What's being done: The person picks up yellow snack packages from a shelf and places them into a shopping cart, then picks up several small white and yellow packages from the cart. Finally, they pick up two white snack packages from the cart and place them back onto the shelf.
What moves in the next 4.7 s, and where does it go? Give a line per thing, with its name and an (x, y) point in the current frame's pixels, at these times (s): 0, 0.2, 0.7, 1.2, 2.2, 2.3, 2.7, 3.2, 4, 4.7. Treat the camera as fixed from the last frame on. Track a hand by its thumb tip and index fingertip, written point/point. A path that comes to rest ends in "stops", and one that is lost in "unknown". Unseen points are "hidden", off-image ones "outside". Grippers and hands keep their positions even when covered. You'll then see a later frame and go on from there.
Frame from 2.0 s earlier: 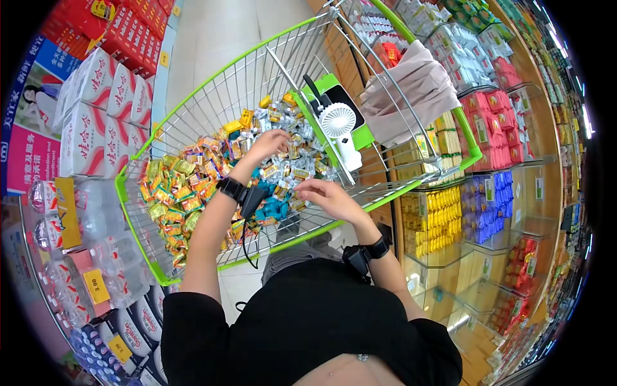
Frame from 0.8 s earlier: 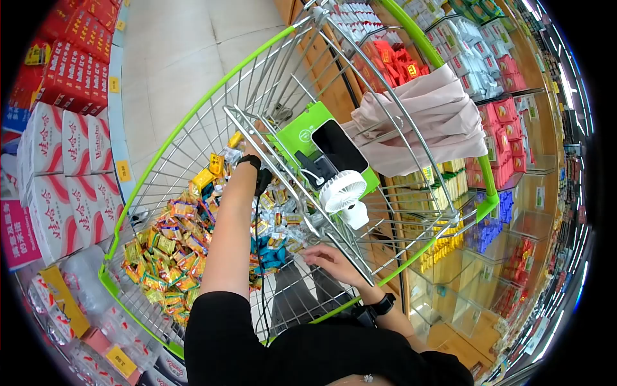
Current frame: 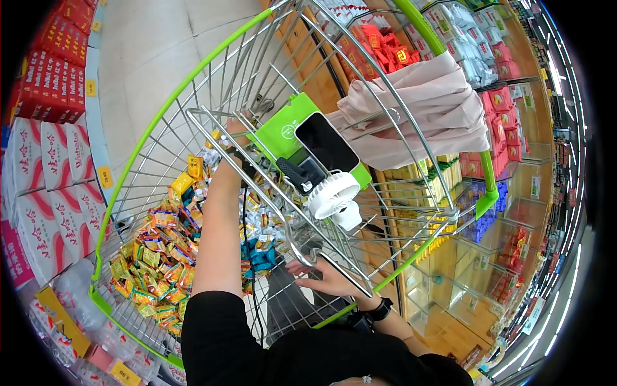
yellow snack packet: hidden hidden (233, 142) (242, 219) (292, 271) (292, 268) (294, 267) (295, 266) stops
left hand: (249, 126)/(245, 119) (248, 127)/(244, 121) (243, 145)/(230, 129) (253, 228)/(229, 201) (268, 267)/(255, 245) (254, 248)/(246, 232) (234, 192)/(229, 180) (228, 156)/(220, 144) (229, 146)/(221, 141) (225, 157)/(221, 154)
right hand: (298, 282)/(289, 263) (298, 282)/(290, 263) (295, 284)/(286, 269) (292, 276)/(286, 265) (295, 281)/(290, 261) (295, 279)/(290, 260) (294, 277)/(290, 260) (297, 275)/(294, 258) (300, 274)/(296, 254) (297, 272)/(294, 252)

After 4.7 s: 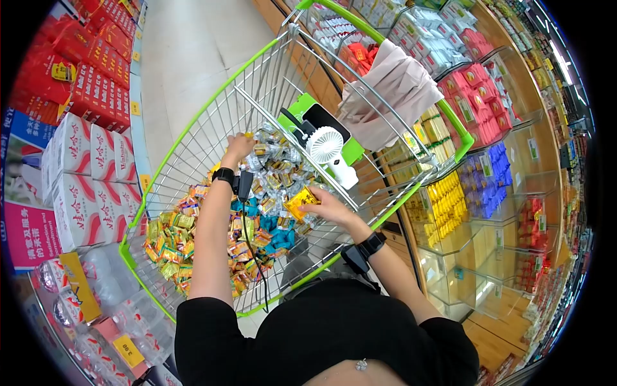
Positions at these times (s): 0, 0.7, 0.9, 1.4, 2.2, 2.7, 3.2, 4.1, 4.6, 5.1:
yellow snack packet: (302, 203) (295, 208) (290, 215) (324, 215) (374, 246) (409, 259) (461, 274) (504, 274) (507, 256) (472, 226)
yellow snack packet: (248, 136) (243, 175) (240, 197) (303, 205) (367, 230) (411, 246) (468, 263) (510, 274) (513, 257) (476, 226)
left hand: (254, 142)/(251, 143) (245, 190)/(243, 180) (247, 216)/(240, 202) (317, 248)/(334, 233) (363, 263)/(357, 247) (398, 273)/(400, 262) (446, 278)/(456, 276) (486, 277)/(494, 272) (491, 253)/(492, 251) (477, 228)/(472, 230)
right hand: (301, 205)/(300, 195) (297, 209)/(291, 194) (296, 211)/(288, 199) (332, 213)/(327, 182) (390, 234)/(379, 208) (427, 253)/(419, 228) (461, 290)/(475, 254) (503, 276)/(508, 270) (507, 258)/(511, 255) (470, 231)/(477, 223)

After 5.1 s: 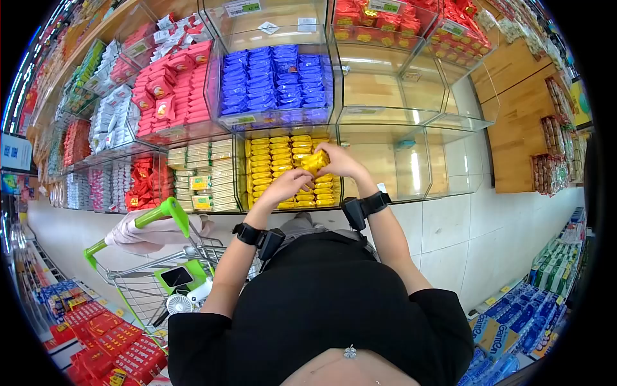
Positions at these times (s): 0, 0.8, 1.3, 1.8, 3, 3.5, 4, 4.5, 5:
left hand: (308, 175)/(313, 175) (311, 172)/(317, 178) (306, 170)/(313, 174) (304, 167)/(310, 170) (307, 163)/(307, 161) (307, 164)/(308, 162) (301, 158)/(307, 157) (288, 173)/(295, 169) (287, 228)/(294, 222)
right hand: (318, 171)/(316, 151) (315, 171)/(315, 155) (308, 164)/(310, 149) (308, 167)/(311, 156) (313, 167)/(317, 153) (309, 167)/(320, 150) (312, 158)/(315, 146) (312, 163)/(309, 152) (300, 226)/(294, 216)

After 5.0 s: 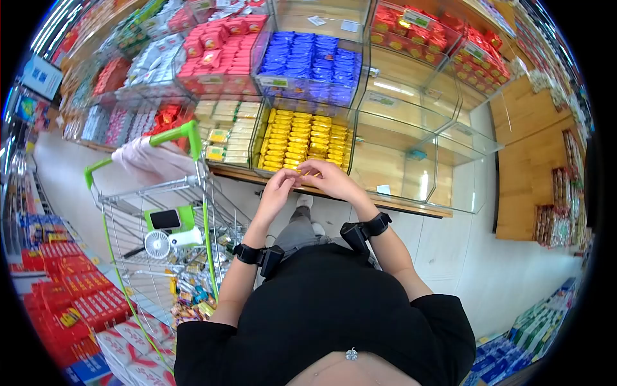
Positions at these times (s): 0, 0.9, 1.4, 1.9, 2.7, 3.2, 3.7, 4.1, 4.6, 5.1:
yellow snack packet: hidden (170, 274) (170, 274) (170, 274) (170, 274) (170, 274) (169, 273) (168, 273) (172, 282) (183, 285)
left hand: (292, 176)/(300, 174) (221, 257)/(224, 249) (180, 291)/(182, 285) (169, 298)/(171, 294) (175, 278)/(169, 277) (176, 274)/(170, 271) (176, 270)/(176, 269) (174, 272)/(176, 269) (178, 285)/(177, 279) (192, 292)/(192, 284)
right hand: (305, 175)/(302, 167) (229, 253)/(221, 248) (191, 286)/(182, 283) (182, 307)/(179, 304) unknown

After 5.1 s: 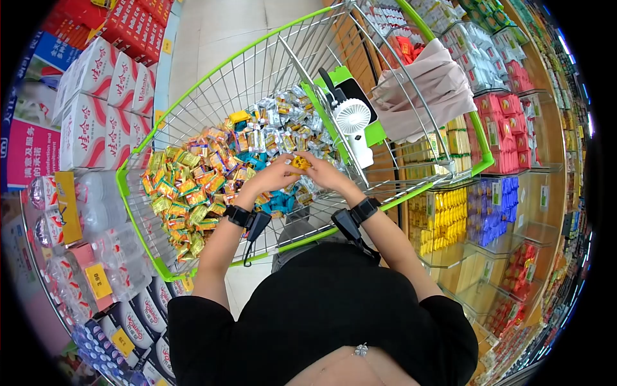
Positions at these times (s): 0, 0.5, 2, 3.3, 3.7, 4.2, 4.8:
yellow snack packet: (300, 163) (299, 153) (307, 138) (306, 140) (305, 142) (285, 164) (365, 207)
yellow snack packet: (238, 117) (238, 117) (242, 116) (256, 120) (265, 124) (277, 153) (362, 228)
left hand: (297, 178)/(305, 172) (277, 147)/(284, 141) (238, 122)/(236, 112) (249, 111)/(250, 122) (253, 113)/(265, 122) (253, 142)/(261, 140) (355, 209)/(346, 209)
right hand: (307, 166)/(299, 147) (308, 147)/(304, 143) (315, 139)/(320, 121) (314, 140)/(317, 123) (312, 143)/(314, 126) (295, 165)/(294, 146) (380, 221)/(379, 201)

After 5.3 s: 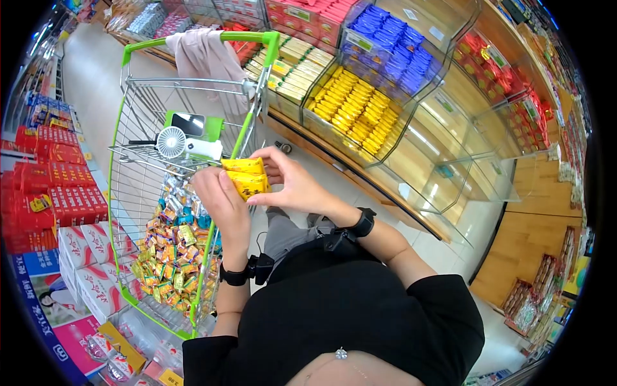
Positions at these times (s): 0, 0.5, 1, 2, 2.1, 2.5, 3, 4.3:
yellow snack packet: (244, 167) (325, 149) (377, 126) (369, 124) (368, 124) (368, 125) hidden hidden
yellow snack packet: (248, 184) (325, 167) (373, 134) (366, 128) (365, 128) (366, 127) hidden hidden
left hand: (223, 170)/(224, 173) (311, 152)/(306, 145) (369, 140)/(371, 115) (360, 127)/(365, 118) (359, 125)/(364, 117) (358, 128)/(360, 130) (359, 132)/(363, 131) (372, 128)/(363, 129)
right hand: (251, 201)/(253, 158) (332, 174)/(336, 142) (380, 141)/(386, 125) (368, 137)/(374, 127) (368, 137)/(375, 127) (370, 133)/(377, 124) (368, 128)/(377, 125) (371, 124)/(381, 127)

